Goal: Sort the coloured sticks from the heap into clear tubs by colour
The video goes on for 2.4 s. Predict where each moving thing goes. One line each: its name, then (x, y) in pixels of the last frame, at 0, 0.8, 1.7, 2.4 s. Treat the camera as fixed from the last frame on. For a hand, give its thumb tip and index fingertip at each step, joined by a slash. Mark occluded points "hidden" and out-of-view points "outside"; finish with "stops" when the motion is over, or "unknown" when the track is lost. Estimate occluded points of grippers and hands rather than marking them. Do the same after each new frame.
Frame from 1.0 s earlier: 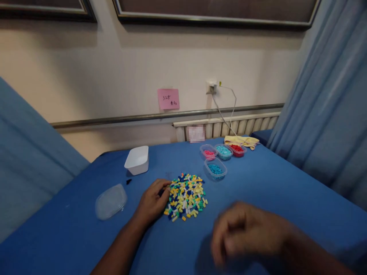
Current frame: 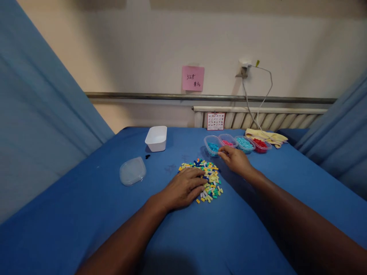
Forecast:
left hand: (204, 190)/(210, 184) (190, 179)/(194, 178) (185, 183)/(189, 183) (179, 189)/(184, 190)
right hand: (219, 153)/(218, 153) (204, 191)/(199, 174) (199, 226)/(189, 193) (219, 188)/(210, 182)

